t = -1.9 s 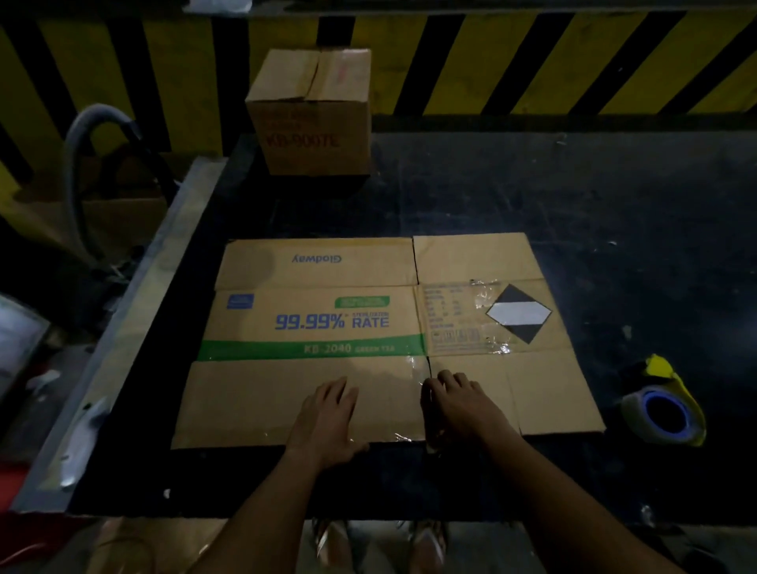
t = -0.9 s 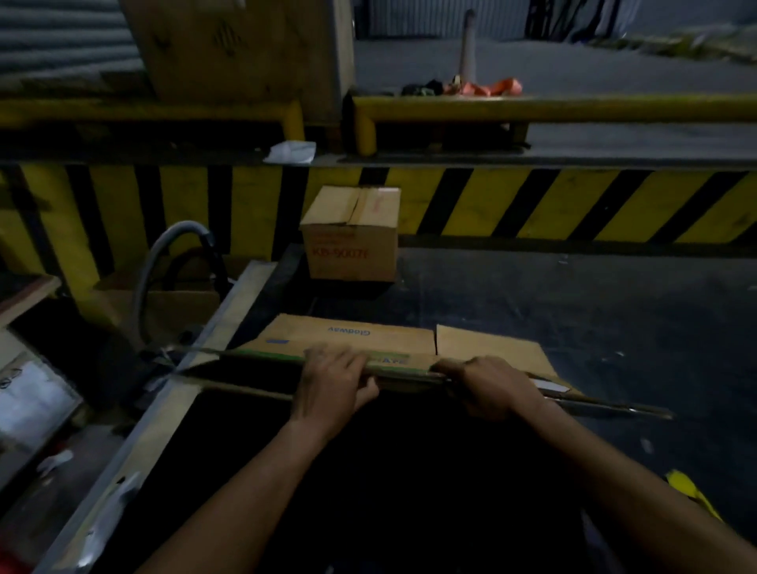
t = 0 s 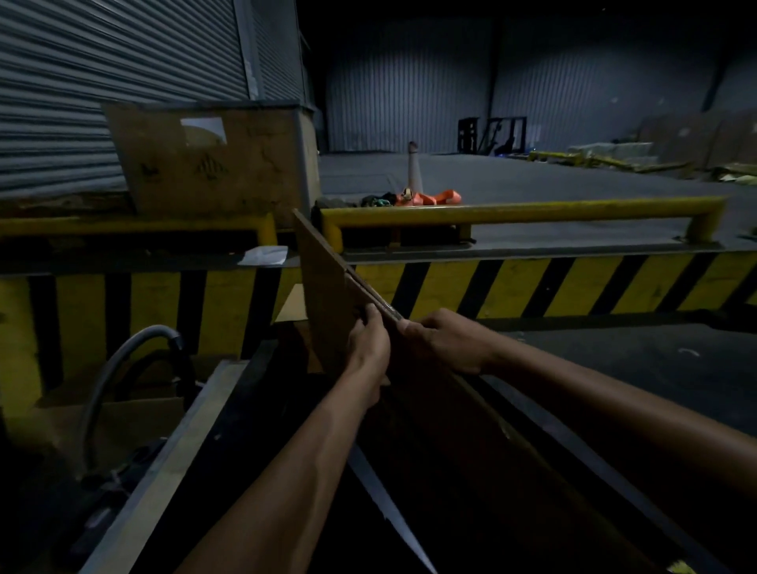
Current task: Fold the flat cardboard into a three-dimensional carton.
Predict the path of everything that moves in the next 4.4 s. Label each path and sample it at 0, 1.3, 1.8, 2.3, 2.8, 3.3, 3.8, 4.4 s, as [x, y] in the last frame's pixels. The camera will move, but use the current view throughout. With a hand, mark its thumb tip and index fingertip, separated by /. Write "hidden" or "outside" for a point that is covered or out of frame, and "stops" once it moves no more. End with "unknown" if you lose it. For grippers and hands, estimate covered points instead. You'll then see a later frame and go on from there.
large cardboard carton with green stripe: [432, 426] [427, 425] [411, 415] [398, 437] [397, 424] [400, 423] [388, 424] [394, 433]
left hand: [367, 305]/[371, 315] [384, 331]/[369, 318] [339, 343]/[340, 326] [348, 391]/[328, 327] [306, 351]/[311, 323] [324, 347]/[317, 302] [300, 345]/[302, 306] [301, 347]/[308, 304]
right hand: [398, 318]/[399, 351] [420, 343]/[409, 325] [453, 341]/[441, 325] [471, 349]/[464, 305] [477, 339]/[468, 293] [485, 345]/[473, 297] [486, 343]/[474, 296] [504, 343]/[497, 296]

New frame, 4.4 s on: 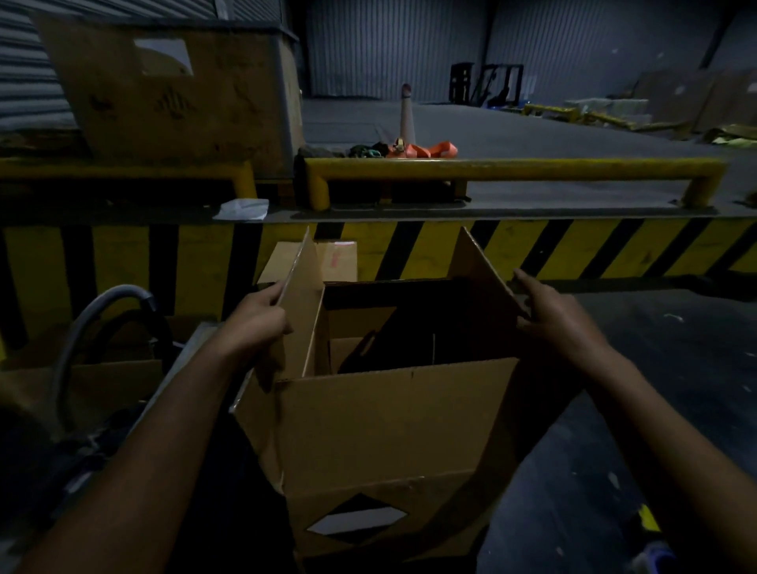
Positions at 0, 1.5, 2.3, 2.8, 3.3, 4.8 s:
large cardboard carton with green stripe: [396, 414] [395, 420] [395, 406] [399, 407] [400, 411] [396, 393]
left hand: [291, 319]/[297, 270] [310, 314]/[302, 267] [322, 317]/[312, 274] [332, 315]/[324, 271] [375, 313]/[369, 329] [333, 304]/[311, 292]
right hand: [519, 317]/[513, 264] [380, 282]/[393, 254] [408, 290]/[414, 260] [420, 324]/[428, 318] [433, 341]/[416, 359] [467, 410]/[499, 369]

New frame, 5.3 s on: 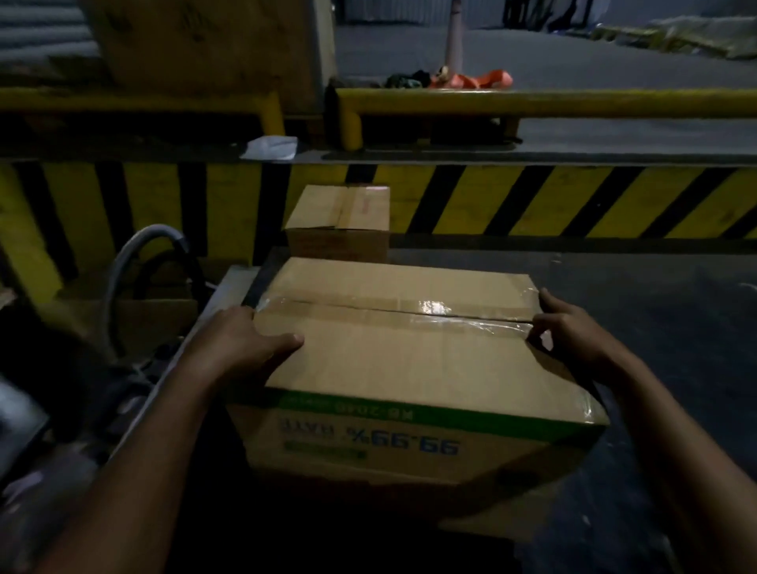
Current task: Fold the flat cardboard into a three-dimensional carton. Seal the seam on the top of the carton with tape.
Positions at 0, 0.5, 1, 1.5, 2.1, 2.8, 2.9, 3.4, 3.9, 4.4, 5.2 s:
large cardboard carton with green stripe: [414, 385] [418, 382] [398, 368] [412, 378] stops
yellow and blue tape dispenser: hidden hidden hidden hidden [704, 538] [673, 476] [689, 442] [499, 323] [370, 307] [331, 287] [307, 261]
left hand: [302, 335]/[265, 327] [311, 327]/[268, 300] [353, 322]/[337, 274] [518, 355]/[504, 317] [530, 361]/[508, 323] [528, 362]/[506, 322] [524, 362]/[500, 319] [363, 333]/[359, 313] [306, 341]/[297, 310] [290, 270]/[298, 277] [301, 264]/[317, 272]
right hand: [530, 332]/[527, 293] [530, 341]/[520, 303] [533, 341]/[536, 301] [615, 421]/[625, 407] [659, 543]/[740, 537] [663, 480]/[680, 455] [676, 443]/[690, 414] [495, 315]/[501, 259] [387, 305]/[385, 261] [341, 284]/[344, 252] [328, 266]/[327, 230]

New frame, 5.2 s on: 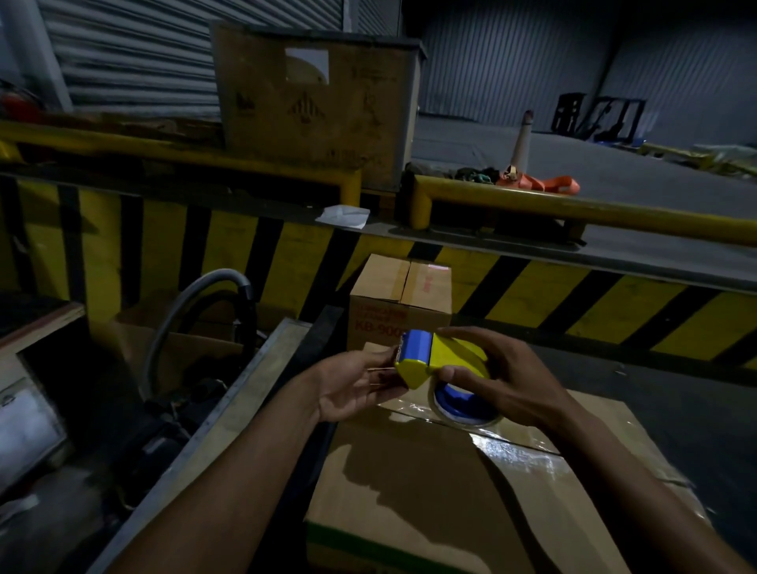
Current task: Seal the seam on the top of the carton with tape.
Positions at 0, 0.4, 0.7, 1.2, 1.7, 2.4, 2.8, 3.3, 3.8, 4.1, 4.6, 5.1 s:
yellow and blue tape dispenser: [450, 375] [442, 383] [433, 385] [458, 408] [472, 413] [472, 414] [472, 417] [469, 415] [471, 417] [492, 425] [495, 429] [523, 435]
left hand: [399, 353]/[412, 363] [387, 364]/[395, 364] [373, 364]/[378, 363] [325, 377]/[329, 379] [339, 387]/[338, 390] [344, 389]/[342, 395] [341, 408]/[327, 412] [386, 420]/[383, 389] [398, 435]/[388, 389] [398, 441]/[387, 393] [429, 444]/[414, 399] [443, 447]/[433, 402]
right hand: [446, 370]/[438, 327] [435, 391]/[424, 336] [431, 392]/[416, 342] [450, 409]/[444, 378] [467, 412]/[468, 382] [467, 413]/[467, 374] [468, 412]/[458, 371] [466, 410]/[459, 372] [462, 413]/[441, 376] [490, 423]/[467, 390] [493, 426]/[461, 391] [516, 432]/[485, 396]

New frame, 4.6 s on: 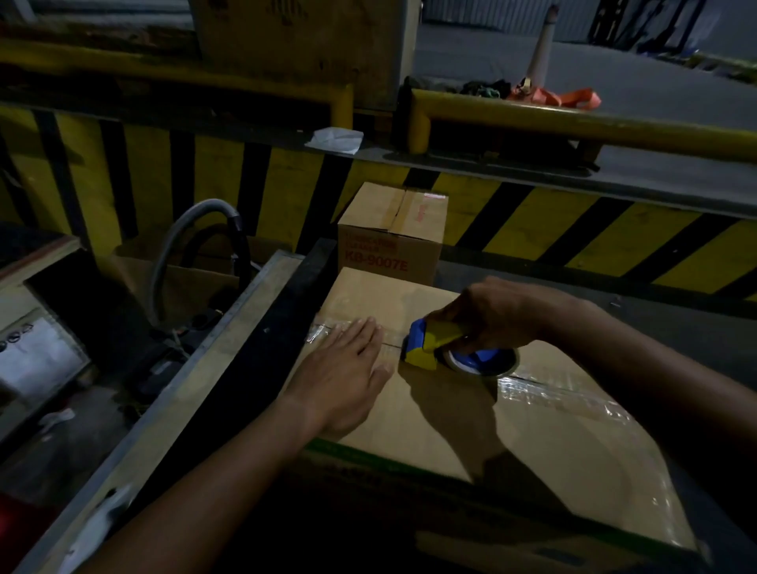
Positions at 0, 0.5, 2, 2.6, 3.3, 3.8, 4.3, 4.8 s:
yellow and blue tape dispenser: [457, 347] [485, 353] [504, 359] [507, 360] [554, 372] [618, 386] [667, 402] [712, 414]
left hand: [390, 360]/[381, 319] [405, 364]/[401, 323] [447, 373]/[440, 331] [446, 372]/[440, 331] [486, 374]/[478, 339] [523, 381]/[519, 342] [550, 391]/[536, 353] [593, 402]/[581, 360]
right hand: [453, 343]/[427, 311] [476, 350]/[452, 316] [502, 358]/[480, 322] [504, 358]/[485, 321] [547, 370]/[516, 331] [613, 385]/[574, 342] [660, 394]/[621, 350] [709, 412]/[667, 365]

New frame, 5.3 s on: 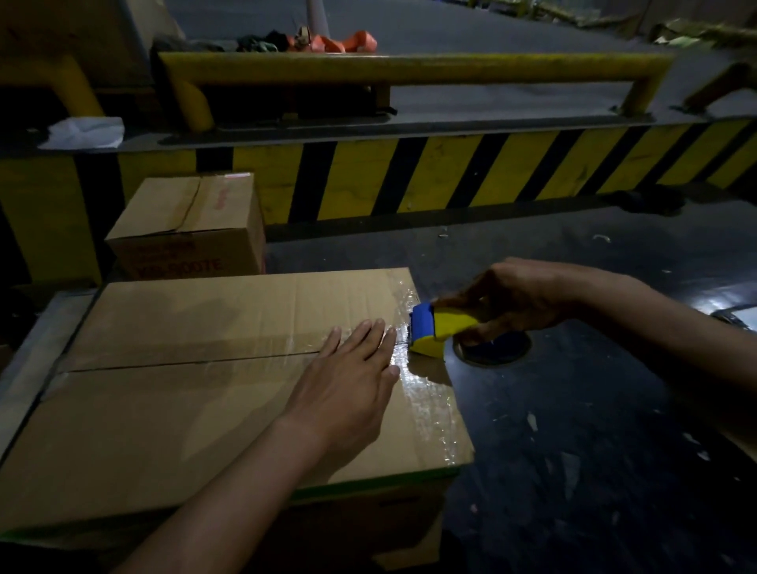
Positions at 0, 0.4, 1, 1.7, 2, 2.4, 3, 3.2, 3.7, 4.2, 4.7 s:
large cardboard carton with green stripe: [237, 408] [237, 408] [237, 408] [237, 408] [237, 408] [237, 408] [237, 408] [237, 408] [239, 435] [257, 448] [259, 438]
yellow and blue tape dispenser: [466, 331] [483, 334] [493, 336] [504, 341] [508, 343] [506, 364] [494, 324] [463, 338] [427, 357] [435, 372] [474, 344]
left hand: [396, 362]/[395, 320] [406, 358]/[400, 315] [425, 358]/[424, 317] [428, 361]/[425, 318] [426, 358]/[423, 316] [425, 360]/[422, 318] [412, 349]/[414, 313] [367, 314]/[366, 282] [356, 326]/[358, 283] [369, 344]/[378, 316] [384, 359]/[403, 326]
right hand: [465, 332]/[460, 320] [482, 334]/[454, 302] [498, 337]/[470, 317] [493, 339]/[466, 326] [483, 338]/[467, 325] [494, 353]/[480, 331] [478, 314]/[482, 277] [444, 315]/[463, 282] [409, 334]/[445, 302] [415, 363]/[446, 317] [457, 328]/[491, 286]

